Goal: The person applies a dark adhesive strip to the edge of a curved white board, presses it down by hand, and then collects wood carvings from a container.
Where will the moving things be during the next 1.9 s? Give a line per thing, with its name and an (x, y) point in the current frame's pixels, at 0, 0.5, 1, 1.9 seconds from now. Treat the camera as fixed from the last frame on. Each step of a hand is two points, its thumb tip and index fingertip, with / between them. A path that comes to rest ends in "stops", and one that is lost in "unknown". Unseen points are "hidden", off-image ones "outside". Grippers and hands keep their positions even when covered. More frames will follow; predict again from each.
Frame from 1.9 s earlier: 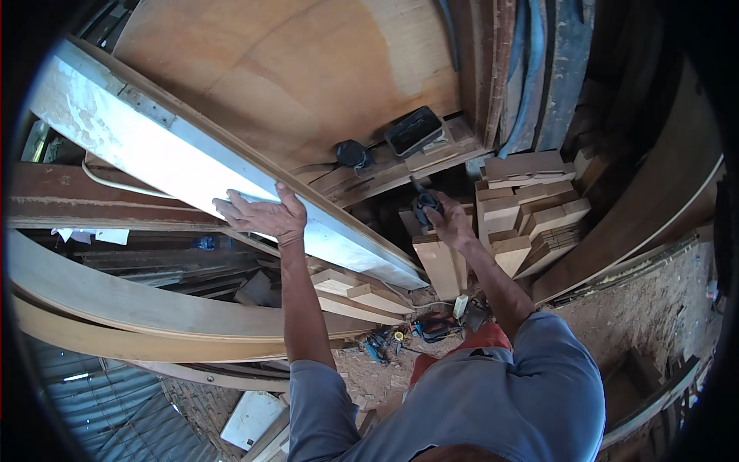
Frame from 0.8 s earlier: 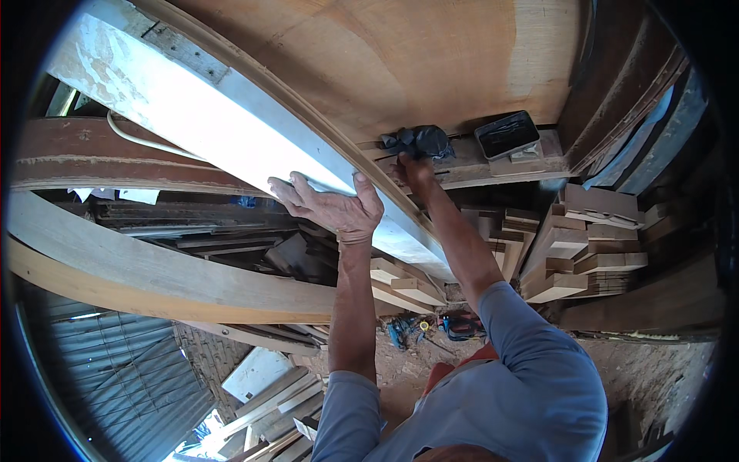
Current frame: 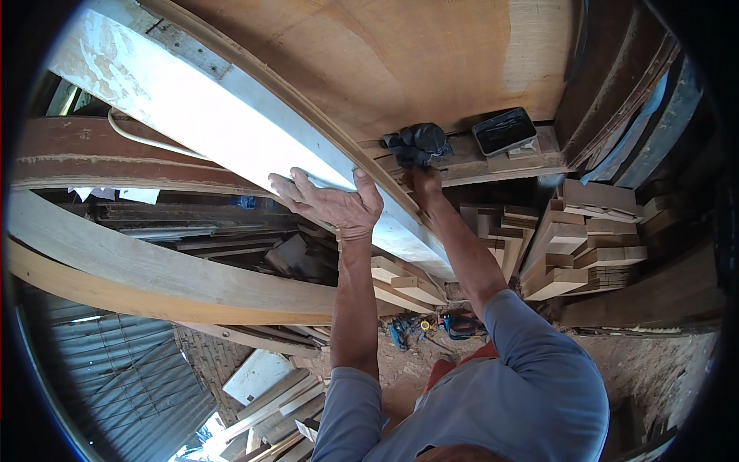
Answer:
left hand: (357, 170)/(287, 173) (356, 172)/(288, 173) (355, 170)/(289, 170) (372, 210)/(336, 173)
right hand: (411, 161)/(408, 165) (408, 175)/(406, 179) (432, 194)/(429, 197) (221, 102)/(177, 69)

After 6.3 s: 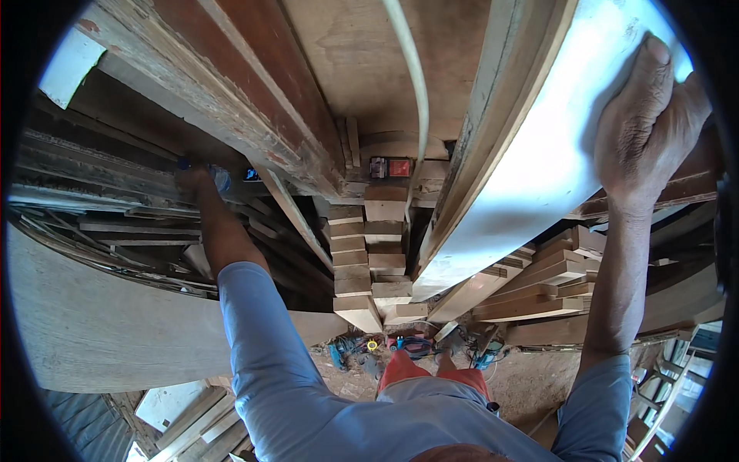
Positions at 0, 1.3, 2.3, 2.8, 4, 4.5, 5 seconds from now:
clear plastic water bottle: (211, 177) (382, 432) (394, 433) (399, 430) hidden hidden hidden
blue bottle cap: (184, 163) (331, 431) (395, 419) (432, 454) outside outside outside
left hand: (193, 154)/(179, 172) (346, 439)/(336, 417) (413, 444)/(401, 428) (404, 444)/(394, 425) unknown
right hand: (643, 62)/(633, 29) (448, 364)/(456, 298) outside/(430, 442) outside/(432, 446) outside outside outside

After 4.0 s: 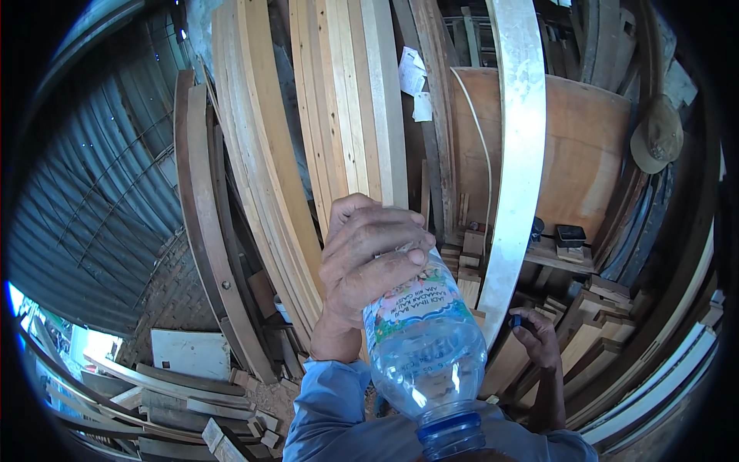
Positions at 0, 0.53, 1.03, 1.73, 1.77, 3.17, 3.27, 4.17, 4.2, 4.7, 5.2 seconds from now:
clear plastic water bottle: (418, 329) (369, 330) (358, 321) (373, 310) (374, 310) (451, 334) (447, 334) (439, 286) (437, 283) (403, 235) (372, 224)
blue bottle cap: (516, 321) (506, 320) (502, 317) (505, 313) (506, 313) (484, 297) (478, 298) (439, 248) (437, 245) (398, 219) (366, 212)
left hand: (436, 272)/(433, 259) (387, 253)/(378, 253) (375, 245)/(365, 243) (384, 233)/(374, 232) (384, 233)/(375, 232) (442, 362)/(443, 331) (440, 363)/(442, 333) (445, 300)/(436, 290) (443, 296)/(434, 287) (411, 240)/(396, 241) (380, 226)/(376, 229)
right hand: (514, 330)/(513, 314) (510, 327)/(507, 311) (508, 323)/(506, 309) (508, 321)/(505, 307) (508, 320)/(505, 307) (477, 322)/(477, 311) (474, 325)/(474, 313) (506, 184)/(510, 167) (507, 172)/(512, 154) (510, 162)/(511, 140) (511, 161)/(516, 142)

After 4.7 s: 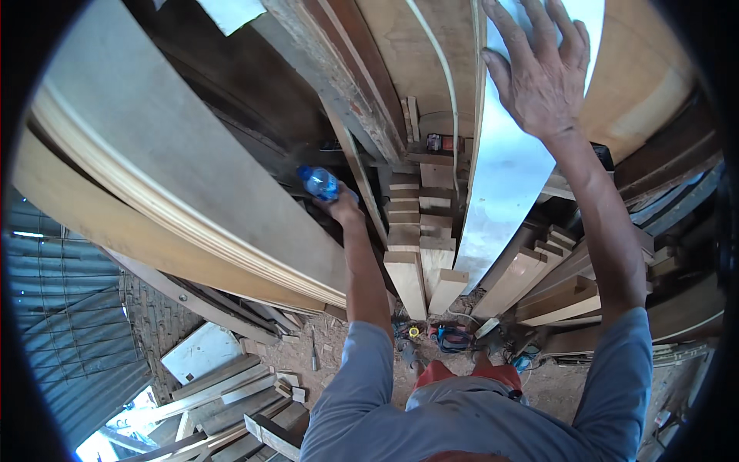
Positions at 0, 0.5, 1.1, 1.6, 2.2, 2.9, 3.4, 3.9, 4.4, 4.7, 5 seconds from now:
clear plastic water bottle: (324, 185) (289, 163) (283, 144) (283, 144) (283, 144) hidden hidden hidden hidden hidden hidden
blue bottle cap: (305, 173) (271, 157) (264, 134) (264, 134) (264, 134) hidden hidden hidden hidden hidden hidden
left hand: (340, 182)/(321, 187) (300, 158)/(298, 163) (300, 156)/(299, 162) (334, 191)/(326, 186) (463, 383)/(463, 382) (393, 443)/(409, 434) outside (396, 459)/(398, 455) (423, 443)/(420, 438) (441, 438)/(437, 434) (457, 438)/(451, 435)

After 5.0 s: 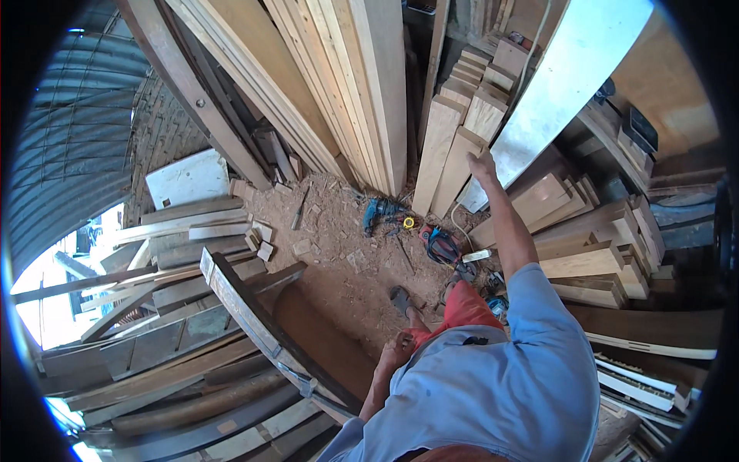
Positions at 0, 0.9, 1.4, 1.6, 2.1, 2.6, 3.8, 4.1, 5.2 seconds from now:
wide-blade chisel with dark handle: (298, 377) (298, 377) (298, 377) (298, 377) (298, 377) (295, 368) (254, 253) (272, 225) (292, 204)
left hand: (414, 342)/(409, 336) (403, 313)/(404, 309) (341, 349)/(349, 351) (335, 364)/(340, 364) (324, 382)/(325, 378) (303, 369)/(300, 375) (242, 275)/(240, 271) (230, 273)/(229, 270) (237, 282)/(239, 283)
right hand: (469, 152)/(483, 144) (419, 288)/(416, 285) (340, 349)/(343, 348) (332, 366)/(337, 366) (335, 377)/(341, 371) (328, 354)/(335, 350) (242, 273)/(248, 277) (246, 236)/(248, 238) (263, 225)/(270, 224)

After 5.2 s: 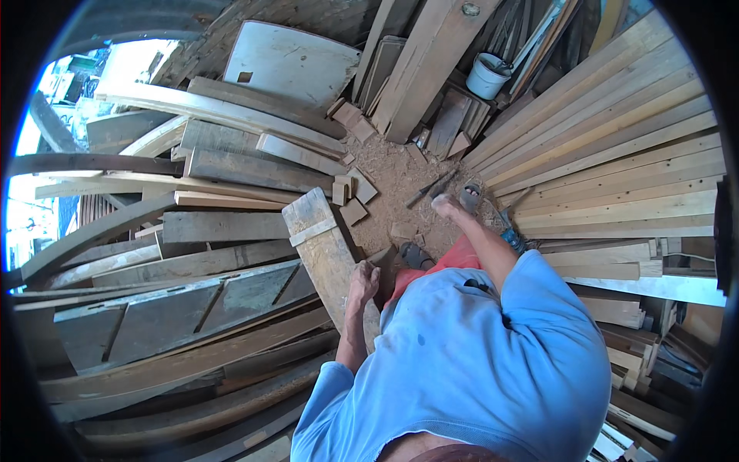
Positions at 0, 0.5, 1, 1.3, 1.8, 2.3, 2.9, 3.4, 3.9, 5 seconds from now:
wide-blade chisel with dark handle: (441, 186) (450, 206) (450, 206) (450, 206) (450, 206) (450, 206) (450, 206) (450, 206) (450, 206) (432, 233)
long chisel with pale handle: (421, 194) (421, 194) (421, 194) (421, 194) (421, 194) (421, 194) (421, 194) (421, 194) (442, 186) (437, 243)
left hand: (378, 271)/(374, 270) (367, 293)/(341, 283) (367, 296)/(339, 284) (365, 294)/(349, 289) (364, 289)/(350, 295) (364, 292)/(341, 288) (419, 293)/(410, 286) (443, 288)/(428, 284) (436, 293)/(421, 286) (431, 266)/(417, 262)
right hand: (434, 206)/(438, 208) (483, 225)/(483, 226) (461, 243)/(461, 241) (479, 252)/(481, 250) (479, 255)/(480, 253) (480, 246)/(482, 246) (487, 247)/(487, 250) (454, 215)/(454, 213) (434, 192)/(436, 193) (434, 250)/(437, 250)

